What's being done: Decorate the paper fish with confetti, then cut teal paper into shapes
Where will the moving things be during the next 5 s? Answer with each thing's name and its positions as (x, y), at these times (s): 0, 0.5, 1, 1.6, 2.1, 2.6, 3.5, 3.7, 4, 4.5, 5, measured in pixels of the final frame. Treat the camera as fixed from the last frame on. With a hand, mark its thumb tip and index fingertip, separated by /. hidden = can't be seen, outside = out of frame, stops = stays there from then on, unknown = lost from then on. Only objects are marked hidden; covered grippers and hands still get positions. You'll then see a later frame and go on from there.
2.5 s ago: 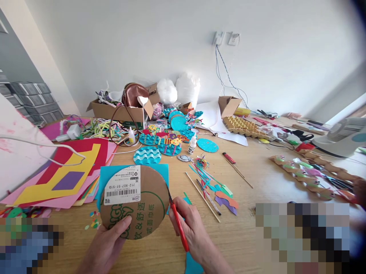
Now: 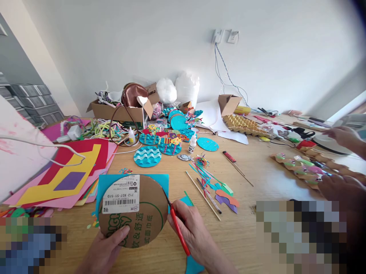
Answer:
round cardboard disc backed with teal paper: (133, 211) (132, 212) (134, 214) (134, 218) (133, 220) (133, 222) (133, 227) (133, 229) (134, 230) (136, 233) (135, 234)
red-handled scissors: (176, 221) (175, 222) (177, 224) (178, 226) (178, 227) (178, 229) (179, 233) (179, 234) (179, 235) (182, 238) (181, 238)
left hand: (128, 223)/(127, 203) (127, 225)/(128, 206) (127, 227)/(129, 207) (127, 229)/(128, 210) (125, 230)/(128, 212) (125, 231)/(128, 216) (125, 236)/(127, 225) (125, 238)/(128, 226) (124, 240)/(130, 226) (125, 243)/(130, 229) (124, 244)/(128, 234)
right hand: (166, 214)/(178, 225) (167, 216)/(177, 227) (168, 216)/(180, 226) (169, 220)/(178, 228) (169, 221)/(182, 230) (168, 223)/(177, 231) (170, 228)/(181, 235) (170, 229)/(182, 237) (171, 231)/(184, 238) (171, 234)/(183, 240) (173, 236)/(185, 242)

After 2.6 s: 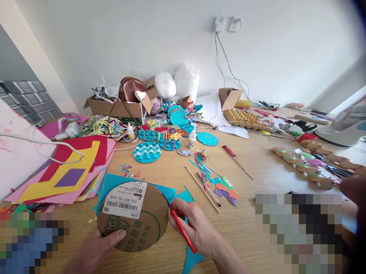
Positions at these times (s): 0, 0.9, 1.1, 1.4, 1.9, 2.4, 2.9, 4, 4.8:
round cardboard disc backed with teal paper: (133, 216) (134, 221) (134, 223) (134, 224) (136, 226) (135, 227) (138, 232) (137, 236) (136, 238)
red-handled scissors: (178, 222) (179, 226) (179, 227) (179, 228) (182, 231) (181, 230) (185, 235) (183, 235) (182, 237)
left hand: (126, 225)/(128, 210) (126, 230)/(128, 219) (126, 231)/(129, 220) (125, 233)/(131, 220) (126, 236)/(131, 223) (125, 237)/(129, 228) (127, 242)/(132, 230) (126, 246)/(132, 236) (126, 248)/(132, 236)
right hand: (168, 217)/(177, 224) (170, 221)/(181, 228) (170, 222)/(182, 229) (171, 225)/(184, 230) (171, 227)/(183, 233) (173, 228)/(185, 235) (175, 230)/(185, 238) (175, 231)/(183, 239) (174, 234)/(181, 239)

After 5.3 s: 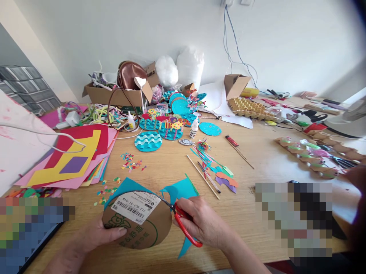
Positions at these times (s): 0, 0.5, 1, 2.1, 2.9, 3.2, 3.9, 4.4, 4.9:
round cardboard disc backed with teal paper: (137, 218) (139, 219) (138, 221) (139, 220) (139, 222) (140, 222) (141, 224) (140, 224) (142, 226)
left hand: (124, 229)/(135, 221) (124, 232)/(137, 220) (124, 233)/(137, 220) (125, 231)/(136, 219) (125, 232)/(137, 221) (125, 232)/(137, 220) (124, 234)/(137, 221) (124, 235)/(140, 217) (127, 237)/(143, 218)

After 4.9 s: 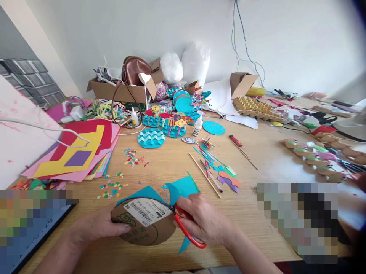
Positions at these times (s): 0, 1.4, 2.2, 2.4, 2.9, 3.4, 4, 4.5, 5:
left hand: (130, 231)/(145, 213) (128, 232)/(146, 214) (129, 233)/(148, 215) (130, 228)/(146, 210) (132, 216)/(142, 209) (134, 216)/(143, 209) (133, 215)/(144, 206) (132, 217)/(143, 205) (134, 218)/(147, 209)
right hand: (176, 217)/(183, 219) (176, 217)/(182, 220) (177, 215)/(182, 217) (177, 210)/(181, 213) (178, 211)/(179, 212) (176, 212)/(181, 213) stops

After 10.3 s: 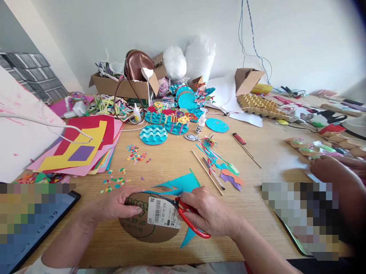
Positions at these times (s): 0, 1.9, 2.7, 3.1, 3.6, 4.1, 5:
round cardboard disc backed with teal paper: (149, 216) (148, 220) (147, 223) (147, 223) (148, 225) (151, 226) (151, 229)
left hand: (141, 213)/(152, 204) (141, 214)/(149, 214) (139, 216)/(145, 217) (138, 216)/(141, 215) (140, 217)/(142, 216) (144, 218)/(159, 207) (144, 219)/(157, 206)
right hand: (180, 210)/(185, 212) (178, 211)/(187, 214) (176, 212)/(182, 213) (178, 211)/(186, 215) (177, 213)/(184, 216) (179, 213)/(187, 218) (180, 215)/(187, 220)

